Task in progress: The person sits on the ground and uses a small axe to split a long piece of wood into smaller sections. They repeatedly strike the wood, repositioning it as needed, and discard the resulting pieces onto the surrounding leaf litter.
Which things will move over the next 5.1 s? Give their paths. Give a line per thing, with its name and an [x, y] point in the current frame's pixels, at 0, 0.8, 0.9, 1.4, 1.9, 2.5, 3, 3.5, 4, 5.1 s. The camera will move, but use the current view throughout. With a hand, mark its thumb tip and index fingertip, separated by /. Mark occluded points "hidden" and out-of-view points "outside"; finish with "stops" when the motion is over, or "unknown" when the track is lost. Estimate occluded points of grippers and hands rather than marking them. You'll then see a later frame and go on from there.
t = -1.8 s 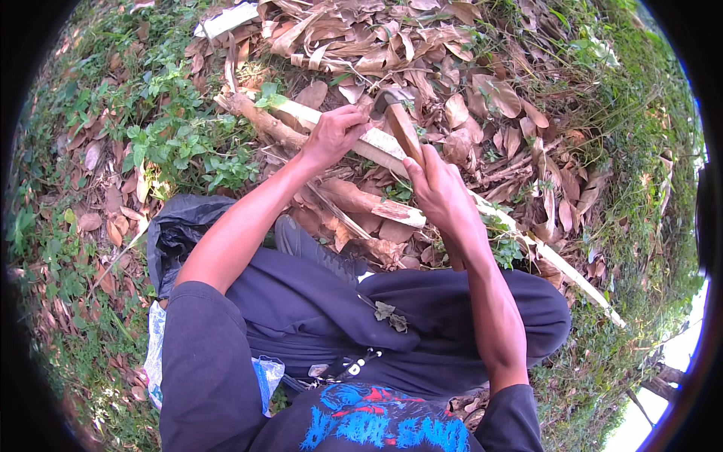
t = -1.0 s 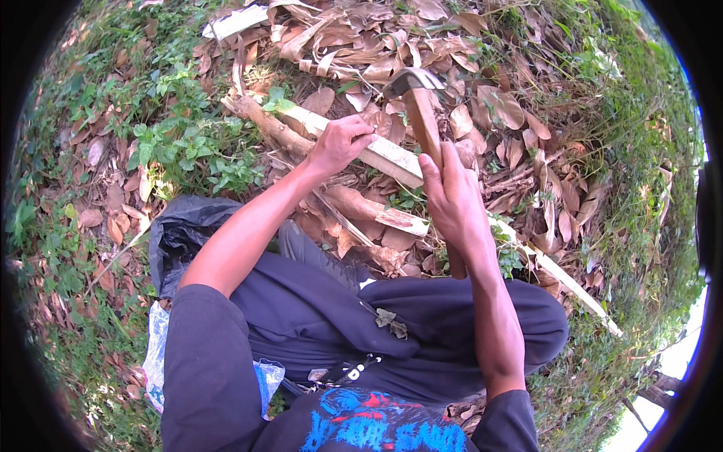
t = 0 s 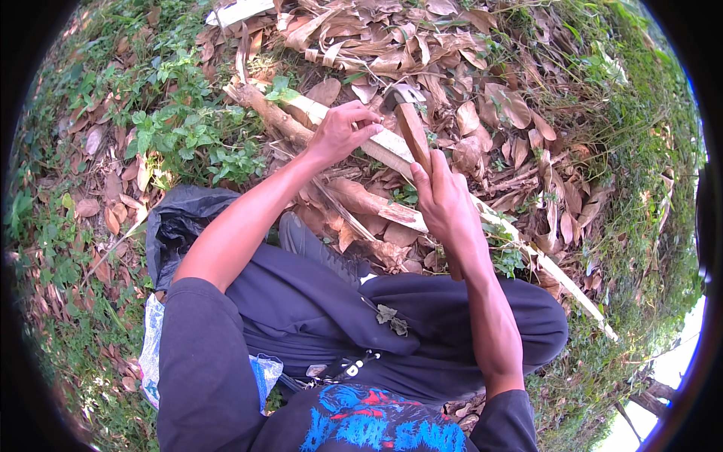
claw hammer with wooden handle: [418, 147] [440, 133] [424, 141] [417, 148] [422, 146] [424, 149] [425, 150] [356, 160] [331, 137] [334, 112]
left hand: [380, 129]/[377, 122] [380, 128]/[376, 123] [380, 129]/[376, 123] [381, 129]/[377, 124] [381, 130]/[378, 124] [376, 132]/[376, 125] [343, 135]/[345, 131] [366, 123]/[360, 133] [357, 123]/[341, 120] [358, 103]/[344, 98]
right hand: [417, 165]/[428, 169] [429, 151]/[438, 160] [422, 157]/[433, 165] [420, 159]/[431, 164] [422, 161]/[434, 166] [421, 169]/[433, 177] [417, 170]/[422, 158] [389, 163]/[392, 155] [399, 171]/[419, 147] [399, 169]/[418, 146]

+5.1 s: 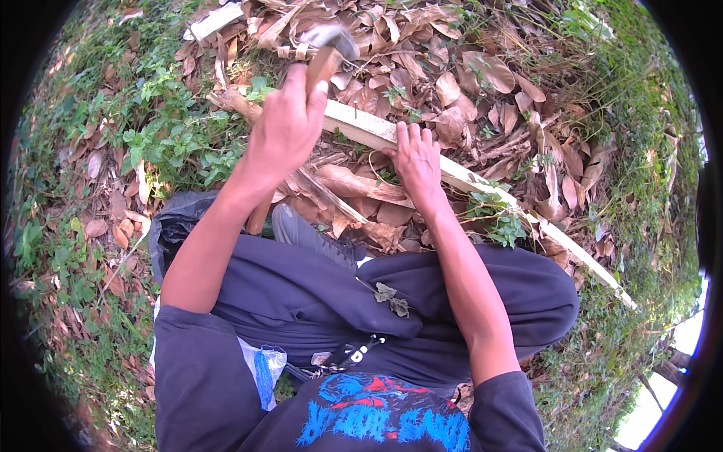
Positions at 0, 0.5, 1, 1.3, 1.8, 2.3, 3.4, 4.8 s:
claw hammer with wooden handle: [303, 102] [308, 134] [293, 90] [304, 110] [292, 83] [306, 111] [461, 143] [410, 106]
left hand: [323, 89]/[312, 87] [321, 107]/[312, 108] [307, 71]/[304, 79] [313, 91]/[307, 97] [312, 71]/[305, 73] [315, 90]/[310, 91] [321, 104]/[323, 94] [340, 107]/[344, 97]
right hand: [386, 150]/[402, 125] [383, 150]/[398, 123] [388, 148]/[403, 126] [388, 148]/[402, 123] [388, 150]/[403, 126] [386, 151]/[401, 126] [449, 151]/[450, 156] [401, 124]/[416, 85]

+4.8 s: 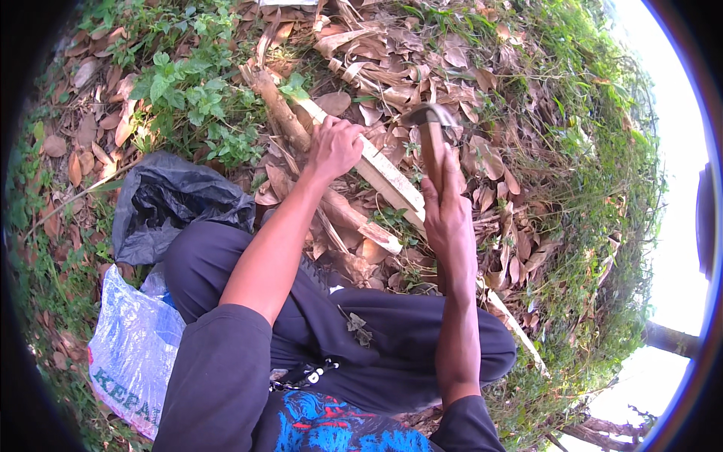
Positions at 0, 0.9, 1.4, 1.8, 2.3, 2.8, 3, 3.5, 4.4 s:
claw hammer with wooden handle: [436, 169] [473, 171] [424, 177] [424, 181] [447, 157] [448, 152] [462, 136] [498, 147] [438, 176]
right hand: [425, 182]/[445, 154] [458, 176]/[460, 191] [421, 184]/[430, 197] [422, 188]/[432, 198] [442, 167]/[450, 179] [441, 161]/[453, 173] [448, 148]/[457, 162] [473, 157]/[475, 175] [434, 187]/[443, 205]

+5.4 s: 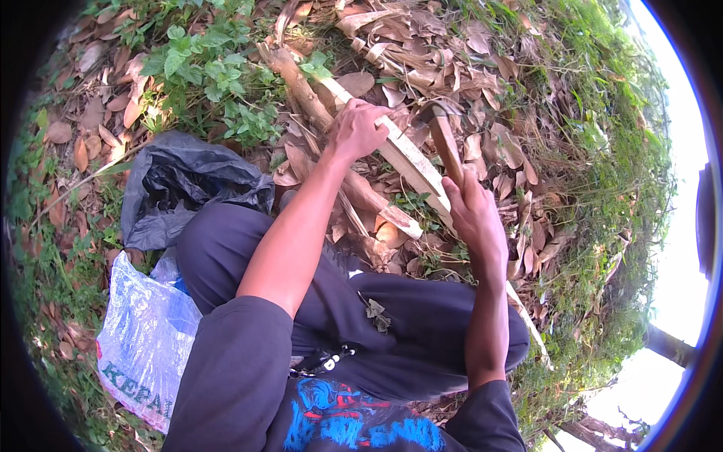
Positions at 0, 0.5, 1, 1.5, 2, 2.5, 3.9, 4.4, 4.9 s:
claw hammer with wooden handle: [452, 164] [470, 154] [464, 153] [473, 150] [450, 158] [473, 148] [432, 172] [446, 163] [449, 157]
right hand: [453, 171]/[465, 184] [462, 167]/[473, 178] [459, 169]/[468, 180] [463, 165]/[470, 177] [443, 174]/[456, 184] [465, 159]/[474, 175] [433, 182]/[447, 189] [446, 174]/[456, 184] [446, 168]/[456, 178]

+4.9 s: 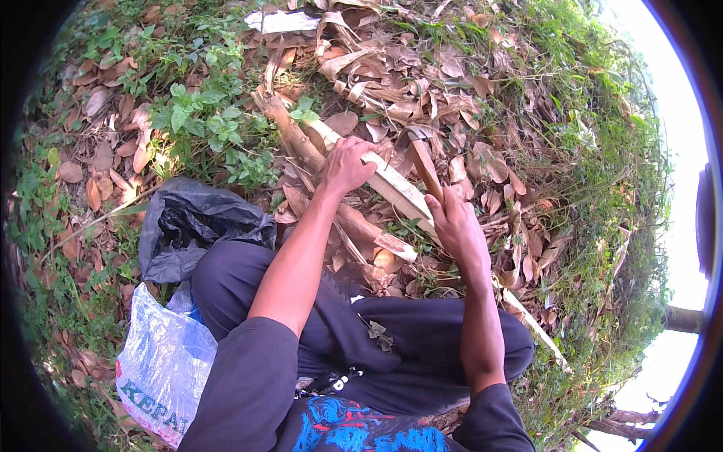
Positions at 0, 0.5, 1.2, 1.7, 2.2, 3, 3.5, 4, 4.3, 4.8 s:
claw hammer with wooden handle: [433, 183] [427, 181] [444, 160] [449, 196] [437, 207] [435, 197] [428, 180] [423, 198] [448, 167] [443, 163]
left hand: [370, 165]/[373, 150] [372, 164]/[373, 150] [367, 164]/[369, 149] [360, 156]/[365, 143] [372, 157]/[373, 154] [355, 146]/[363, 137] [362, 156]/[366, 146] [368, 158]/[370, 147] stops
right hand: [430, 194]/[442, 202] [425, 193]/[439, 203] [437, 178]/[447, 189] [447, 208]/[454, 220] [439, 222]/[443, 231] [434, 208]/[441, 196] [431, 206]/[440, 167] [427, 216]/[435, 186] [442, 183]/[451, 189] [436, 183]/[448, 193]

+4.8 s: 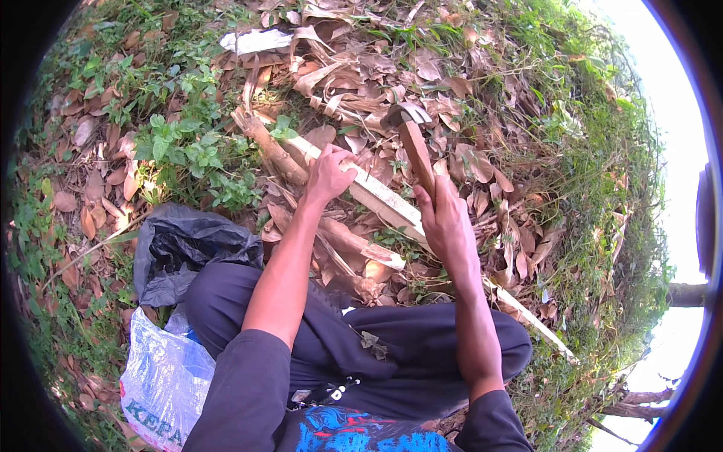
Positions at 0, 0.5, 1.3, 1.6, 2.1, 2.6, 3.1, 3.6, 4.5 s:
claw hammer with wooden handle: [424, 169] [418, 189] [408, 194] [408, 196] [402, 193] [404, 191] [424, 191] [420, 185] [410, 189]
left hand: [351, 172]/[353, 159] [336, 161]/[342, 152] [361, 169]/[353, 170] [343, 160]/[346, 156] [345, 161]/[343, 154] [347, 161]/[347, 157] [343, 156]/[350, 154] stops
right hand: [417, 190]/[431, 199] [414, 206]/[422, 210] [402, 210]/[413, 212] [403, 211]/[413, 214] [403, 211]/[409, 209] [405, 211]/[413, 172] [423, 206]/[440, 184] [418, 201]/[429, 210] [414, 198]/[427, 205]

